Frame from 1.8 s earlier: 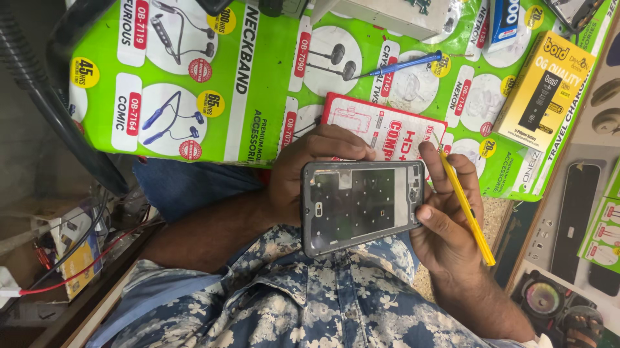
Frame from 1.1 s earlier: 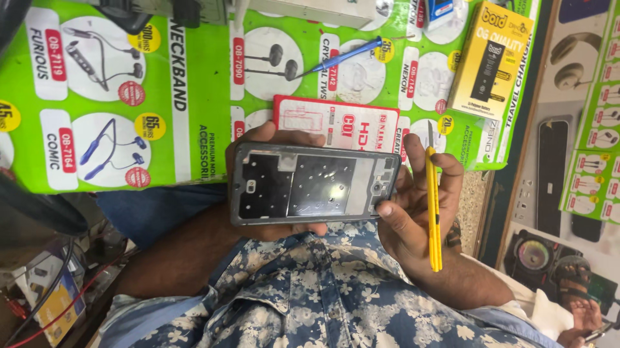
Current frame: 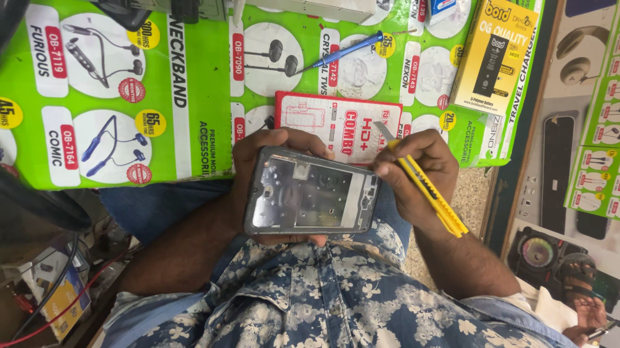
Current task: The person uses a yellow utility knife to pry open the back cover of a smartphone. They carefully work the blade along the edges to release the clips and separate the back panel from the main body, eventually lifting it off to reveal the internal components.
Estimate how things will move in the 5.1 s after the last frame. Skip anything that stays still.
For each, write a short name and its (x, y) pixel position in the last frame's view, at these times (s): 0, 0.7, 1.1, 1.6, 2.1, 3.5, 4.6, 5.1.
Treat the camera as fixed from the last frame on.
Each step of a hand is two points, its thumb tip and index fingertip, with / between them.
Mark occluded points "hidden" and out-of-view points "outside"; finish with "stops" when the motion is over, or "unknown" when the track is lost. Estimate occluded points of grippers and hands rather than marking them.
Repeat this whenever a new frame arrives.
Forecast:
opened black smartphone: (312, 194) (342, 32) outside outside outside outside (350, 10) outside
yellow utility knife: (426, 187) (402, 27) outside stops
white phone battery with green tab: hidden hidden hidden (401, 40) outside (395, 35) (422, 19) (495, 25)
left hand: (322, 248)/(280, 135) (313, 68)/outside (417, 56)/outside outside outside (357, 36)/outside (375, 34)/outside outside
right hand: (386, 165)/(407, 151) outside (439, 39)/outside outside (347, 24)/outside (335, 81)/(351, 57) (350, 103)/(358, 107) (479, 20)/(444, 54)

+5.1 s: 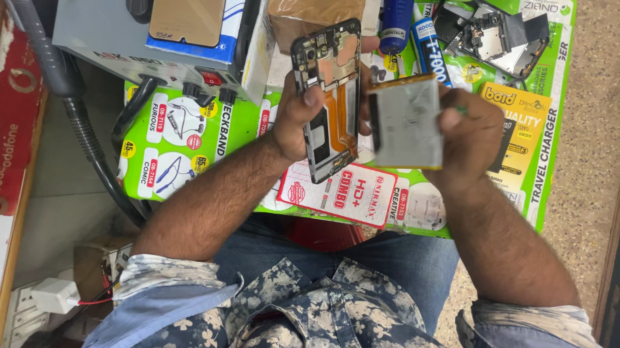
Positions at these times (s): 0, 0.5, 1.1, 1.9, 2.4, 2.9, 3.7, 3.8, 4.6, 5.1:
opened black smartphone: (328, 100) (328, 101) (329, 96) (328, 104) (332, 107) (353, 87) (384, 60) (383, 60) (323, 56) (395, 68)
white phone battery with green tab: (406, 123) (388, 143) (368, 165) stops
left hand: (315, 97)/(369, 47) (299, 90)/(370, 46) (311, 88)/(360, 36) (303, 87)/(353, 47) (310, 91)/(360, 44) (328, 100)/(360, 61) (377, 114)/(364, 60) (378, 111)/(361, 52) (343, 99)/(310, 44) (393, 109)/(375, 39)
right hand: (451, 118)/(441, 140) (368, 170)/(380, 166) (373, 149)/(367, 140) (370, 165)/(359, 131) (366, 163)/(364, 140) (374, 152)/(380, 132) (384, 128)/(395, 113) (382, 130)/(393, 113) (363, 121)/(377, 87) (454, 80)/(451, 62)

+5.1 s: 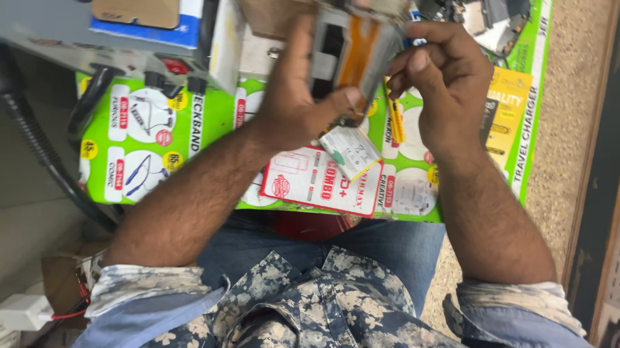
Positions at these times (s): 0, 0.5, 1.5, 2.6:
opened black smartphone: (356, 46) (377, 71) (315, 176) (315, 176)
yellow Bold battery box: (504, 116) (504, 116) (504, 116) (430, 66)
left hand: (358, 93)/(331, 15) (332, 72)/(309, 17) (341, 93)/(328, 77) (350, 163)/(335, 53)
right hand: (420, 56)/(415, 36) (402, 73)/(403, 26) (431, 75)/(472, 29) (495, 15)/(485, 5)

